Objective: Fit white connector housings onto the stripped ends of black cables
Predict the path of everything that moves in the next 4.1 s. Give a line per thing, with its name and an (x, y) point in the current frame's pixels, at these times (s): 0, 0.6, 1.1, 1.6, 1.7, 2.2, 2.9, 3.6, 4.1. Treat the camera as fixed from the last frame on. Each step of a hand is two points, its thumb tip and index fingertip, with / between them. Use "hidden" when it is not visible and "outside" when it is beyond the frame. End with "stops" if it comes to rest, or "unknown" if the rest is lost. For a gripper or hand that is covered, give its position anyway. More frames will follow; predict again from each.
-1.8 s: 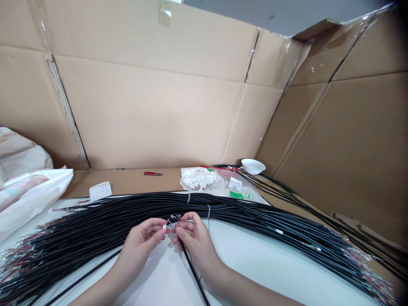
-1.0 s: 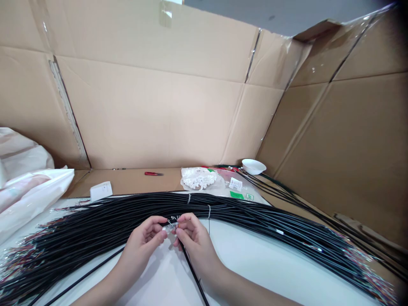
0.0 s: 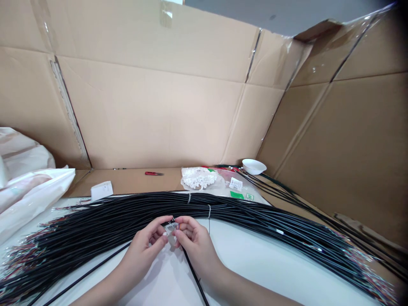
black cable with stripped wires: (193, 269) (194, 270) (194, 272) (195, 274) (195, 274) stops
left hand: (168, 233)/(173, 219) (170, 234)/(175, 229) (168, 230)/(169, 224) (170, 235)/(172, 233) (171, 235)/(173, 233) (171, 234)/(173, 234) (171, 234)/(174, 233) (171, 235)/(174, 236) (172, 239)/(174, 241)
right hand: (175, 230)/(175, 223) (177, 222)/(180, 226) (175, 232)/(176, 237) (177, 235)/(178, 242) (177, 236)/(178, 243) (177, 234)/(179, 243) (177, 235)/(180, 243) (176, 235)/(178, 244) (175, 238)/(177, 246)

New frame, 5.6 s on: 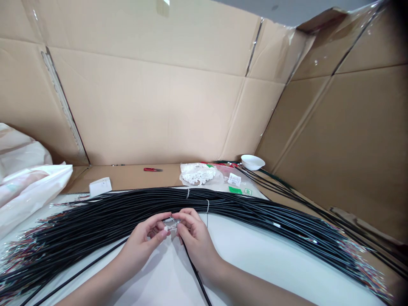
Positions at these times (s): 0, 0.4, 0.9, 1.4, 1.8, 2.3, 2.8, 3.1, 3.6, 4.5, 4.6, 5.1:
black cable with stripped wires: (194, 269) (195, 268) (195, 268) (196, 268) (196, 269) (197, 270) (197, 270) (196, 272) (196, 273) (198, 279) stops
left hand: (168, 228)/(172, 215) (169, 229)/(173, 217) (170, 228)/(173, 217) (170, 230)/(175, 218) (170, 231)/(175, 217) (171, 230)/(176, 218) (170, 228)/(172, 229) (169, 225)/(170, 234) stops
right hand: (180, 223)/(172, 218) (180, 220)/(173, 220) (180, 219)/(180, 222) (179, 219)/(177, 229) (179, 218)/(177, 229) (176, 222)/(177, 229) (174, 226)/(175, 230) (173, 227)/(173, 232) (174, 224)/(175, 233) stops

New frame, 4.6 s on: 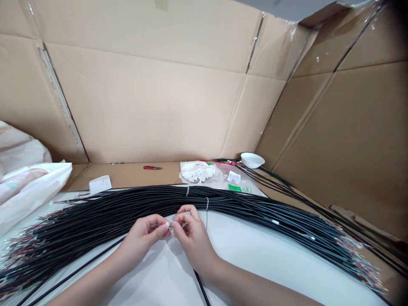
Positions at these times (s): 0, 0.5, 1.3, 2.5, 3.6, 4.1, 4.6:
black cable with stripped wires: (197, 275) (197, 275) (196, 279) (193, 275) (189, 270) (190, 275) (189, 275)
left hand: (170, 225)/(171, 231) (170, 226)/(171, 233) (172, 229)/(170, 237) (171, 228)/(169, 236) (170, 228)/(175, 222) (171, 229)/(178, 223) (172, 231)/(179, 225)
right hand: (175, 222)/(175, 230) (175, 222)/(175, 230) (173, 225)/(172, 233) (173, 224)/(172, 234) (177, 225)/(174, 229) (177, 230)/(174, 233) (177, 231)/(174, 234)

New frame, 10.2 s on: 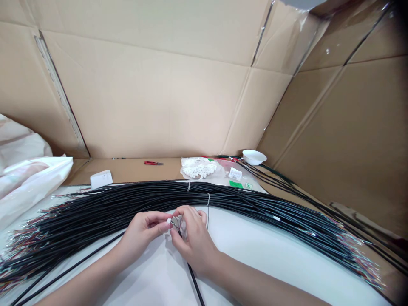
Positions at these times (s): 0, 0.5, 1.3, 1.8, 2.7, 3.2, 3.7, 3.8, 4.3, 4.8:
left hand: (172, 224)/(177, 216) (169, 216)/(169, 232) (166, 212)/(166, 226) stops
right hand: (177, 228)/(174, 220) (176, 226)/(173, 223) (178, 224)/(177, 211) (182, 215)/(179, 222) (183, 212)/(180, 217) (183, 212)/(180, 212) (180, 215)/(181, 209) (181, 215)/(181, 209) (182, 215)/(176, 208) (180, 215)/(180, 217)

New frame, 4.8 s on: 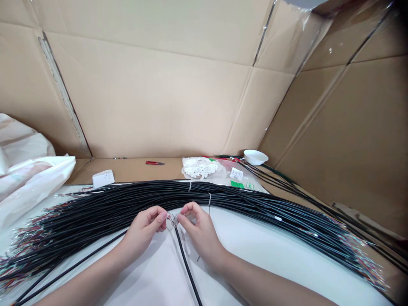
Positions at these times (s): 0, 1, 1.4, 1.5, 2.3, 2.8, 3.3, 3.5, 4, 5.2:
small white connector housing: (168, 216) (171, 221) (169, 222) (169, 222) (169, 220) (169, 221) (171, 221) stops
left hand: (168, 212)/(168, 223) (170, 214)/(165, 234) (171, 213)/(166, 232) (171, 214)/(166, 232) (169, 213)/(166, 230) (170, 214)/(166, 231) (169, 215)/(166, 231) (170, 215)/(166, 231) (172, 215)/(167, 233) (173, 219)/(169, 234)
right hand: (181, 214)/(182, 216) (177, 222)/(178, 232) (174, 231)/(171, 235) (175, 228)/(171, 232) (178, 220)/(176, 226) (173, 229)/(170, 234) (175, 224)/(173, 231) (177, 222)/(176, 229) stops

